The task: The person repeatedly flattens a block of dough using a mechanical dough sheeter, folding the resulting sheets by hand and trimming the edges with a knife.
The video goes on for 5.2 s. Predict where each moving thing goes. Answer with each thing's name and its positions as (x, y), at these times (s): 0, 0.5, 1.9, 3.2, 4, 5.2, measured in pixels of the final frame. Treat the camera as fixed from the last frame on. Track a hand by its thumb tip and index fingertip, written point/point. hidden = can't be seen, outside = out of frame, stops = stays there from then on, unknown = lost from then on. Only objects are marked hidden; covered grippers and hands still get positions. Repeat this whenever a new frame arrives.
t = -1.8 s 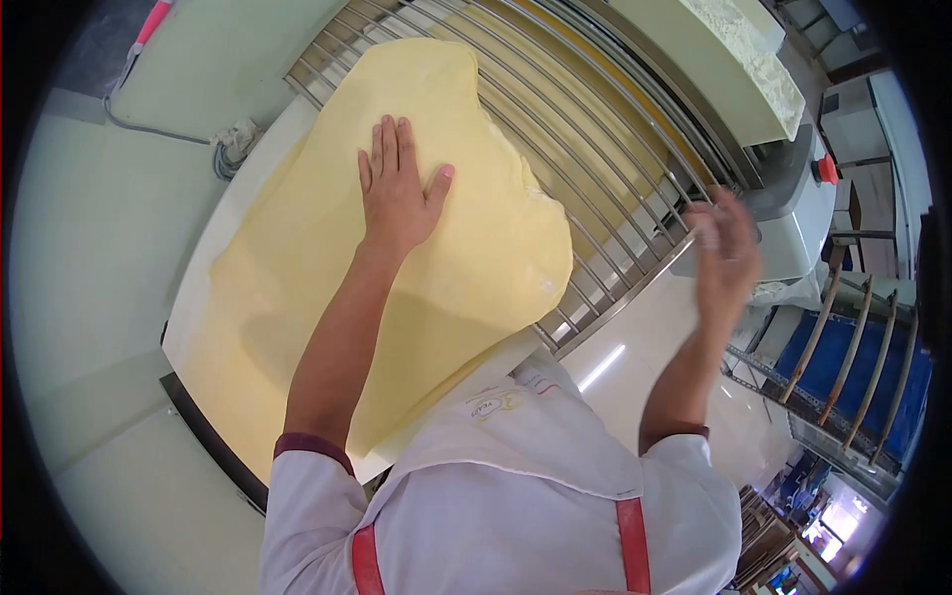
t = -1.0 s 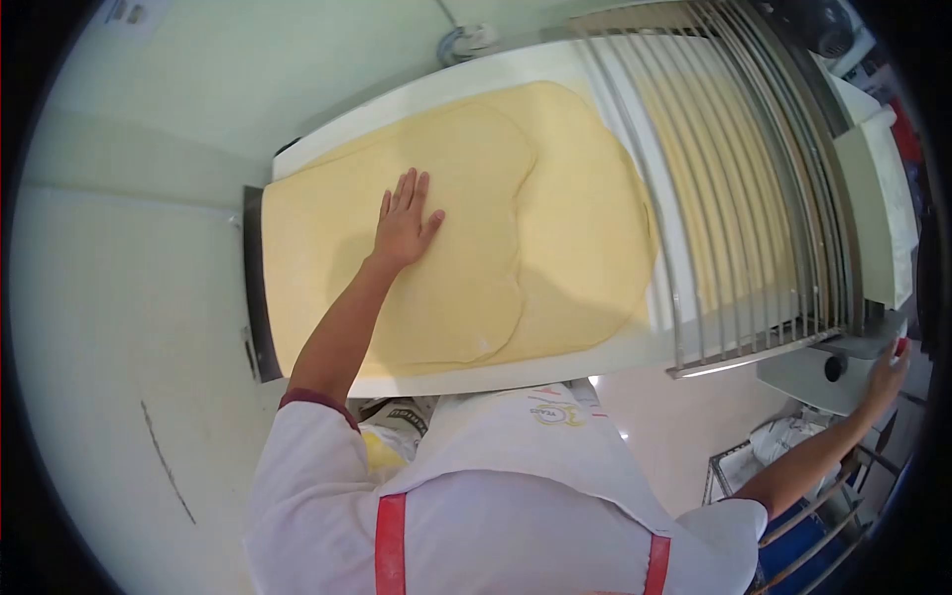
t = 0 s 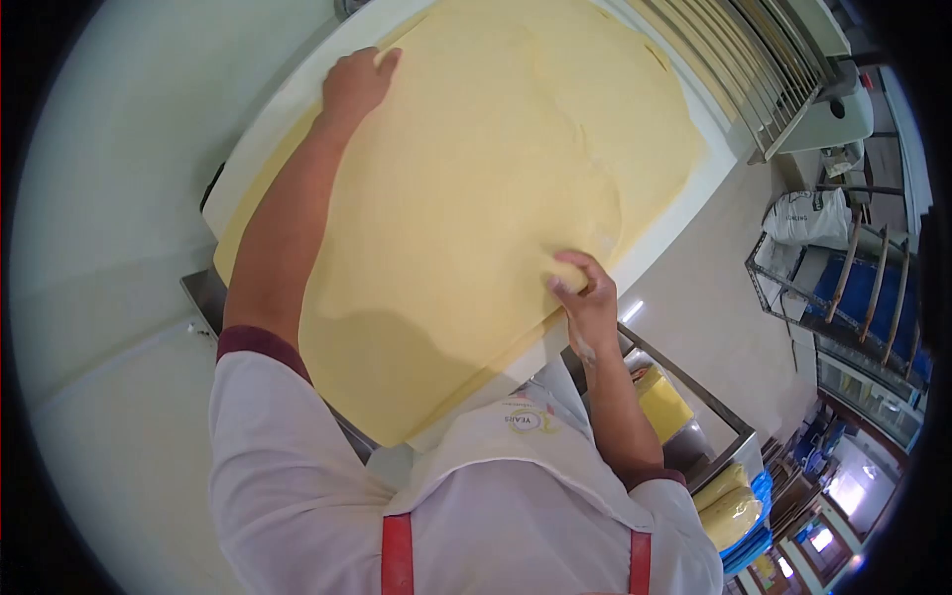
large yellow dough sheet: (461, 201) (434, 263) (418, 211) (388, 242) (410, 275) (396, 278)
left hand: (388, 57)/(364, 64) (322, 112)/(308, 124) (387, 55)/(368, 63) (260, 177)/(254, 188) (261, 178)/(256, 190) (297, 122)/(292, 126)
right hand: (555, 283)/(565, 258) (524, 307)/(533, 289) (516, 276)/(546, 229) (545, 290)/(582, 258) (531, 349)/(563, 318) (411, 433)/(411, 417)

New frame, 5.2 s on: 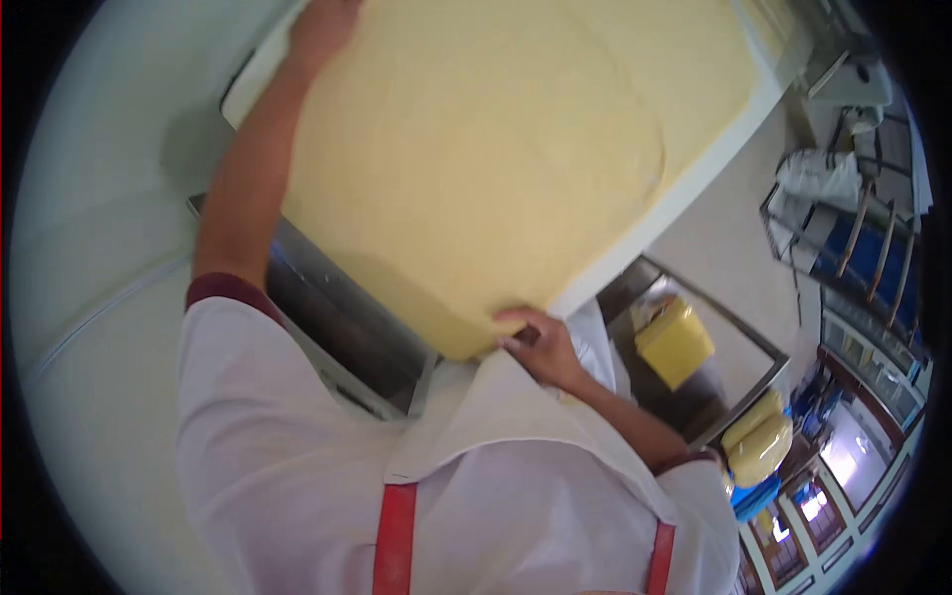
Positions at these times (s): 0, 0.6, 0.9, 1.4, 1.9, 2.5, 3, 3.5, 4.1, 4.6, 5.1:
large yellow dough sheet: (491, 149) (511, 135) (520, 106) (553, 81) (616, 21) (554, 46) (538, 76) (533, 77) (548, 46) (540, 44) (551, 49)
left hand: outside/(349, 3) (333, 20)/(317, 42) outside/(342, 13) outside outside (612, 4)/(602, 15) (592, 27)/(572, 38) (567, 11)/(560, 33) (635, 4)/outside outside outside
right hand: (496, 339)/(495, 321) (542, 300)/(544, 274) (557, 298)/(557, 280) (598, 277)/(592, 260) (730, 7)/outside (676, 28)/outside (650, 26)/outside (636, 14)/outside outside outside outside

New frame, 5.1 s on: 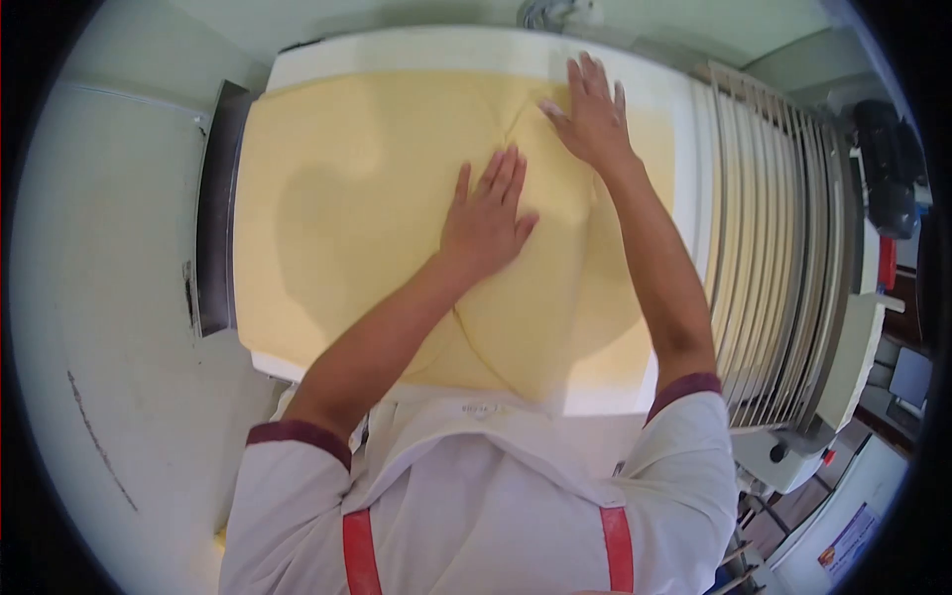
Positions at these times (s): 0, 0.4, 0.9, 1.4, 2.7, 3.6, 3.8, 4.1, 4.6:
large yellow dough sheet: (409, 231) (401, 239) (383, 254) (379, 243) (399, 222) (399, 222) (387, 239) (345, 244) (363, 237)
green-handled knife: hidden hidden hidden hidden hidden (646, 460) (675, 444) (524, 215) (505, 263)
left hand: (531, 216)/(518, 160) (466, 209)/(463, 160) (461, 257)/(450, 215) (483, 249)/(459, 226) (556, 375)/(570, 330) (464, 259)/(445, 215) (454, 252)/(437, 216) (458, 309)/(453, 267) (451, 230)/(444, 223)
right hand: (557, 99)/(580, 69) (526, 222)/(560, 173) (500, 278)/(528, 233) (520, 315)/(551, 272) (627, 426)/(638, 421) (647, 448)/(647, 448) (672, 432)/(683, 423) (489, 242)/(495, 228) (472, 285)/(474, 262)

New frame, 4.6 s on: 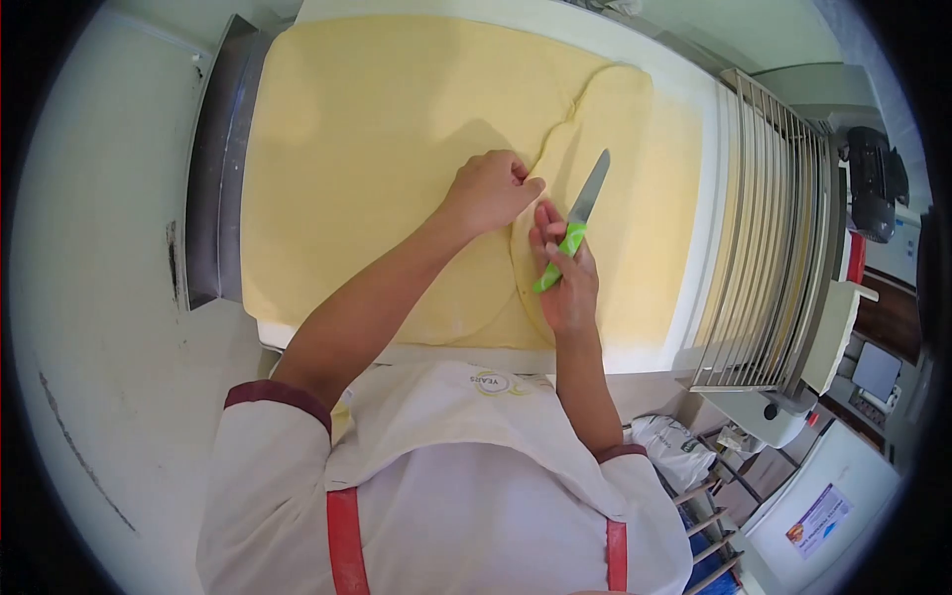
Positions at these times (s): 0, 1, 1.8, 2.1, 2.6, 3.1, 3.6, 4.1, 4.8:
large yellow dough sheet: (428, 186) (429, 185) (455, 177) stops
green-handled knife: (576, 223) (534, 247) (553, 340) (563, 323) (580, 295) stops
small dough strip: hidden (533, 206) (438, 256) (581, 176) (604, 67) (604, 62) (593, 70) (611, 50) (599, 63)
left hand: (532, 186)/(517, 178) (533, 195)/(516, 183) (439, 249)/(430, 229) (565, 181)/(555, 164) (583, 93)/(573, 81) (599, 78)/(589, 74) (575, 86)/(564, 72) (581, 45)/(582, 43) (580, 78)/(569, 65)
right hand: (552, 242)/(554, 219) (546, 278)/(554, 239) (568, 367)/(567, 335) (590, 239)/(601, 201) (596, 58)/(587, 55) (596, 53)/(594, 51) (586, 63)/(592, 60) (613, 40)/(606, 35) (599, 52)/(592, 41)

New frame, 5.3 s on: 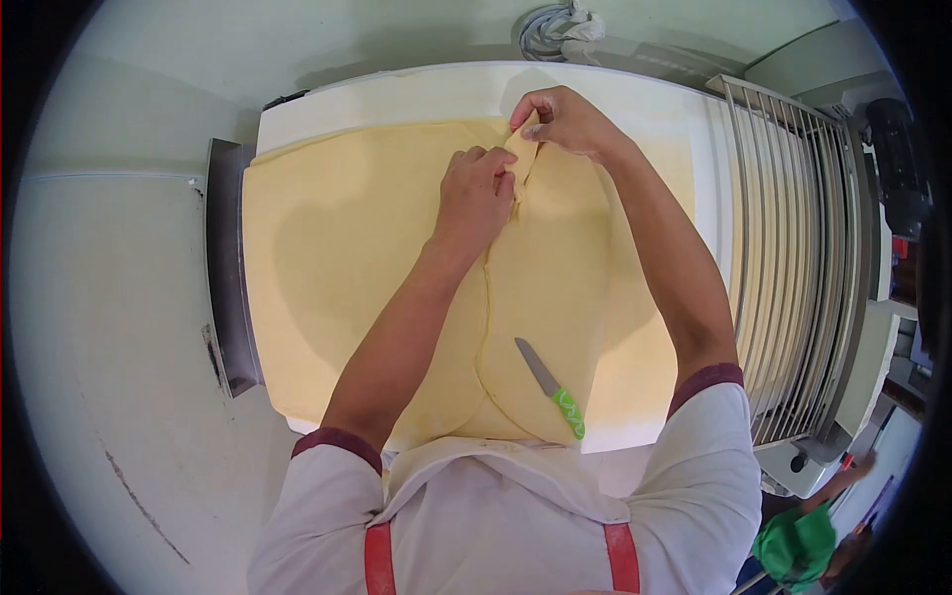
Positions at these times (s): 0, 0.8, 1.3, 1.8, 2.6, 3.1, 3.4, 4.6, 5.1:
green-handled knife: (553, 390) (553, 390) (553, 390) (553, 390) (561, 386) (689, 420) hidden hidden hidden
small dough strip: (522, 155) (521, 149) (533, 146) (531, 154) (638, 175) stops
left hand: (509, 180)/(510, 157) (522, 198)/(528, 165) (533, 194)/(540, 163) (503, 170)/(514, 137) (541, 239)/(538, 186) (573, 308)/(573, 253) (601, 412)/(598, 371) (538, 383)/(501, 358) (296, 220)/(277, 184)
right hand: (527, 136)/(521, 130) (536, 138)/(525, 129) (562, 124)/(552, 123) (569, 140)/(559, 123) (583, 442)/(596, 433) (687, 446)/(686, 441) (718, 396)/(715, 385) (860, 428)/(867, 422) (827, 481)/(846, 479)

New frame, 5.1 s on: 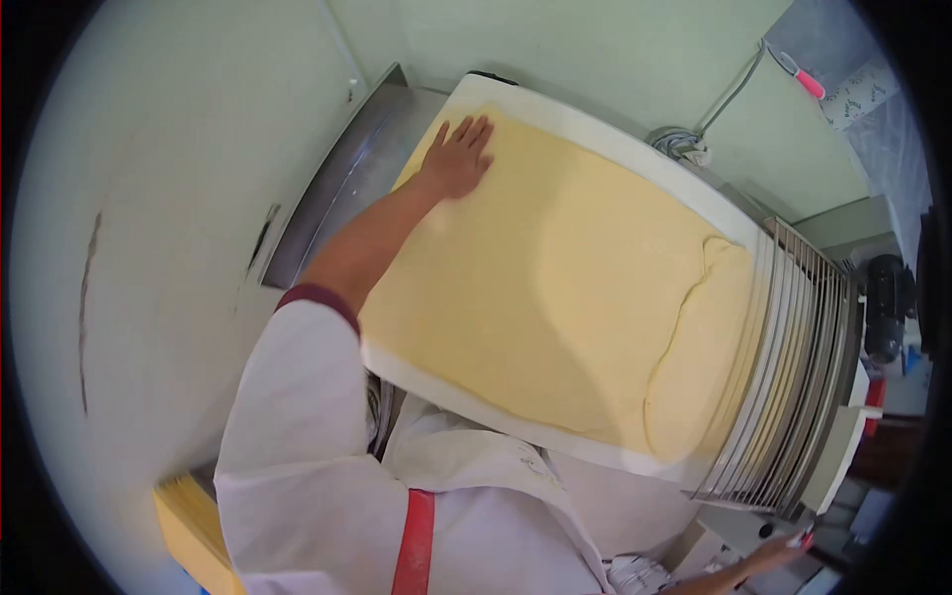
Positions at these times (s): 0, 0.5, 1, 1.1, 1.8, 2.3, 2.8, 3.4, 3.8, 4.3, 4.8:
large yellow dough sheet: (550, 283) (560, 294) (574, 305) (587, 306) (598, 305) (609, 302) (667, 331) (669, 345) (658, 333) stops
left hand: (488, 160)/(487, 127) (394, 276)/(398, 256) (456, 178)/(460, 188) (479, 150)/(476, 157) (646, 171)/(631, 161) (668, 182)/(646, 165) (771, 227)/(754, 213) (762, 259)/(750, 240) (729, 393)/(736, 347) (639, 304)/(636, 259) (631, 314)/(641, 268)
right hand: (798, 535)/(815, 533) (396, 357)/(436, 315) (442, 352)/(450, 318) (483, 368)/(500, 333) (591, 406)/(589, 387) (591, 392)/(589, 375) (677, 438)/(676, 423) (696, 459)/(699, 439) (846, 464)/(850, 457) (846, 491)/(850, 480) (704, 570)/(709, 561)

